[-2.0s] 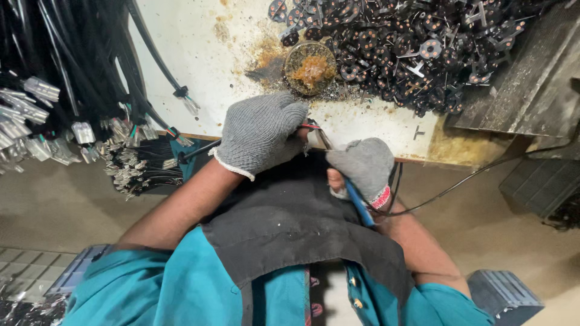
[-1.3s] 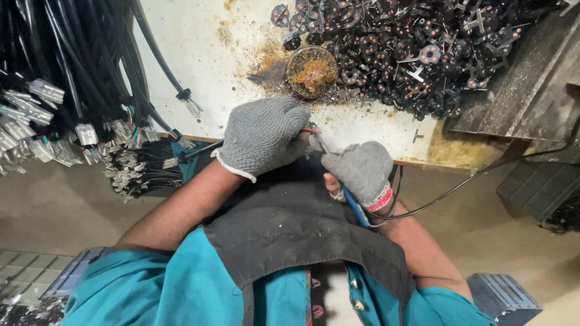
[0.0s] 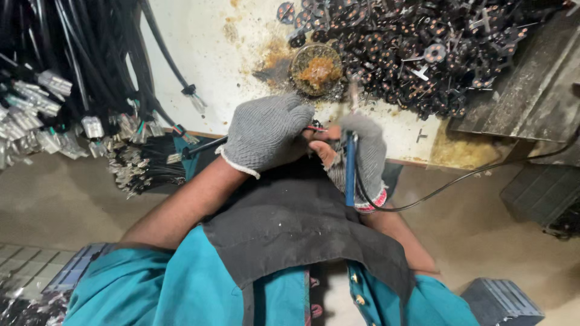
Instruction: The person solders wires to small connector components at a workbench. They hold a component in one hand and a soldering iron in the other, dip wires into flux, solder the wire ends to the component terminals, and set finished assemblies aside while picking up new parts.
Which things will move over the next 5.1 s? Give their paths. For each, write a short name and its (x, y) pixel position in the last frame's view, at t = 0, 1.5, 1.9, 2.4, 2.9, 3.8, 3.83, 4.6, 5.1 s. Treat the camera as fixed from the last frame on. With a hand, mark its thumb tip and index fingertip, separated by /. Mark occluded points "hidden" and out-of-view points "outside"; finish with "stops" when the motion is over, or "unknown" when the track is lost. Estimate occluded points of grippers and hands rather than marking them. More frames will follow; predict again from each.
blue-handled soldering iron: (351, 149) (371, 143) (367, 140) (359, 148) (353, 154) (343, 147) (343, 147) (351, 179) (347, 177)
black cable with colored wires: (212, 145) (271, 81) (277, 82) (284, 131) (296, 144) (296, 126) (296, 126) (305, 124) (307, 126)
small round black connector: (316, 125) (280, 49) (285, 56) (310, 118) (310, 129) (311, 122) stops
left hand: (311, 141)/(301, 124) (286, 88)/(273, 83) (292, 89)/(281, 82) (298, 147)/(292, 141) (310, 157)/(304, 150) (307, 131)/(297, 126) stops
right hand: (317, 140)/(350, 122) (330, 121)/(359, 118) (326, 119)/(334, 120) (311, 141)/(329, 116) (322, 140)/(322, 129) (310, 135)/(320, 119) (310, 135)/(320, 118) (322, 178)/(332, 142) (326, 164)/(332, 155)

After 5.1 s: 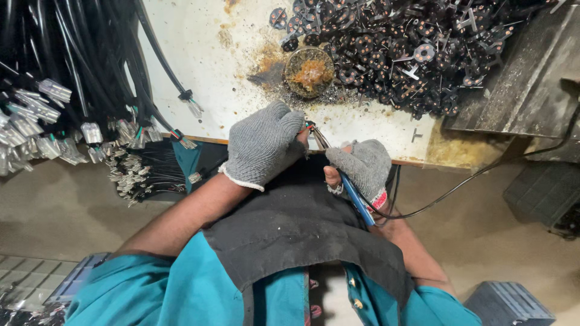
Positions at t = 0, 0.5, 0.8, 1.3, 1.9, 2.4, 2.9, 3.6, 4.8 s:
blue-handled soldering iron: (345, 179) (339, 183) (345, 182) (339, 188) (338, 185) (388, 127) (375, 138) (355, 133) (348, 150)
black cable with colored wires: (304, 129) (212, 170) (213, 168) (213, 169) (212, 168) (303, 131) stops
right hand: (323, 167)/(330, 157) (326, 170)/(323, 159) (329, 169)/(328, 158) (319, 173)/(316, 170) (325, 173)/(320, 163) (375, 113)/(386, 96) (344, 121)/(367, 112) (334, 125)/(345, 115) (324, 127)/(329, 122)

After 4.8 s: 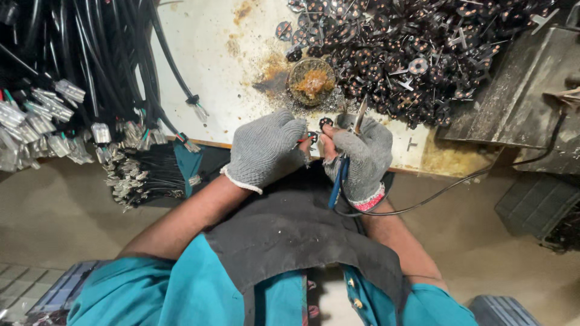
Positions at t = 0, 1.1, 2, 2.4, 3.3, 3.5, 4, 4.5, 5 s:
blue-handled soldering iron: (346, 158) (362, 154) (340, 153) (361, 155) (369, 160) (370, 166) (363, 156) (360, 154) (352, 150)
black cable with colored wires: hidden hidden (144, 26) (292, 149) (296, 158) (300, 156) (291, 150) (297, 154) (275, 96)
left hand: (307, 142)/(295, 140) outside (146, 58)/(133, 40) (276, 157)/(275, 149) (311, 165)/(306, 156) (305, 164)/(301, 154) (303, 160)/(299, 151) (296, 161)/(299, 151) (293, 101)/(279, 93)
right hand: (323, 135)/(328, 131) (336, 132)/(338, 122) (313, 137)/(321, 130) (312, 157)/(318, 140) (321, 162)/(325, 156) (326, 158)/(330, 155) (321, 152)/(323, 149) (315, 153)/(322, 155) (327, 135)/(329, 127)

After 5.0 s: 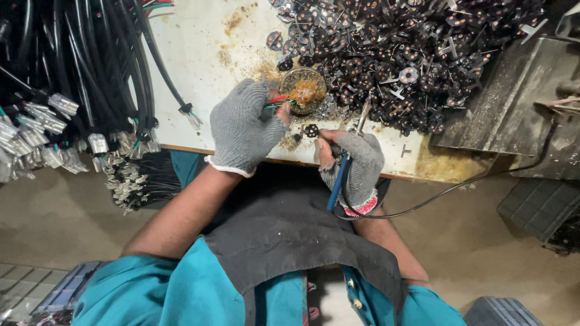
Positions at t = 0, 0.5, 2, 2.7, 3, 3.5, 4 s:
blue-handled soldering iron: (347, 156) (334, 156) (332, 195) (334, 195) (338, 194) (351, 158) (349, 158)
black cable with colored wires: (270, 102) (271, 126) (298, 145) (300, 144) (301, 143) (300, 143) (298, 147)
left hand: (288, 106)/(274, 99) (288, 131)/(276, 126) (298, 150)/(290, 141) (299, 150)/(290, 142) (299, 147)/(291, 140) (300, 148)/(291, 140) (304, 154)/(295, 140)
right hand: (322, 140)/(324, 132) (301, 149)/(317, 139) (314, 173)/(319, 188) (317, 172)/(322, 185) (320, 176)/(319, 173) (327, 144)/(327, 141) (309, 145)/(317, 149)

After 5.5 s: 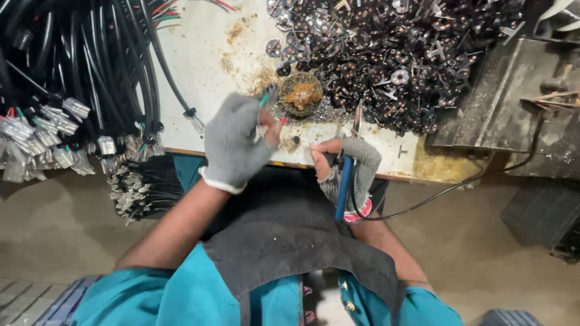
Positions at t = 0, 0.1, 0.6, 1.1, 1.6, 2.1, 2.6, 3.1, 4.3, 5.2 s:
blue-handled soldering iron: (349, 161) (347, 159) (341, 164) (342, 164) (346, 169) (333, 167) (328, 168) (328, 170) (327, 197) (327, 198)
black cable with colored wires: (261, 110) (259, 107) (258, 104) (259, 125) (281, 165) (283, 151) (291, 147) (293, 146) (297, 146) (298, 146)
small round black connector: (270, 90) (265, 71) (262, 75) (270, 97) (308, 150) (297, 144) (298, 144) stops
left hand: (279, 126)/(269, 124) (277, 113)/(269, 110) (277, 109)/(267, 107) (275, 133)/(263, 132) (291, 183)/(290, 177) (291, 152)/(283, 149) (293, 155)/(285, 150) (294, 151)/(288, 145) (299, 151)/(293, 144) (296, 156)/(294, 145)
right hand: (315, 149)/(319, 151) (315, 148)/(319, 147) (310, 151)/(312, 149) (310, 150)/(314, 143) (308, 155)/(319, 146) (301, 159)/(307, 141) (307, 157)/(306, 141) (308, 155)/(308, 141) (315, 194)/(314, 189) (315, 197)/(323, 198)

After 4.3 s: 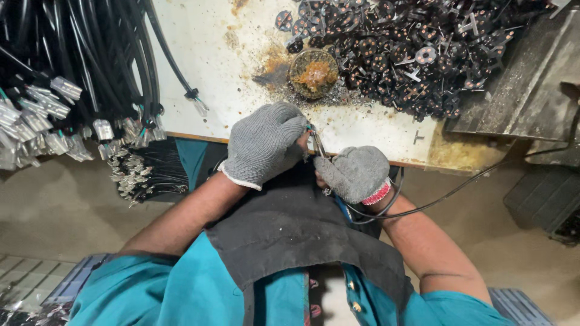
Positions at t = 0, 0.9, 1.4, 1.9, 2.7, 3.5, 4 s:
blue-handled soldering iron: (333, 183) (333, 183) (381, 153) (376, 117) (346, 153) (340, 161) (358, 145)
right hand: (321, 179)/(320, 175) (321, 182)/(329, 183) (364, 158)/(371, 126) (357, 90)/(359, 86) (332, 136)/(330, 128) (322, 144)/(310, 143) (323, 136)/(332, 126)

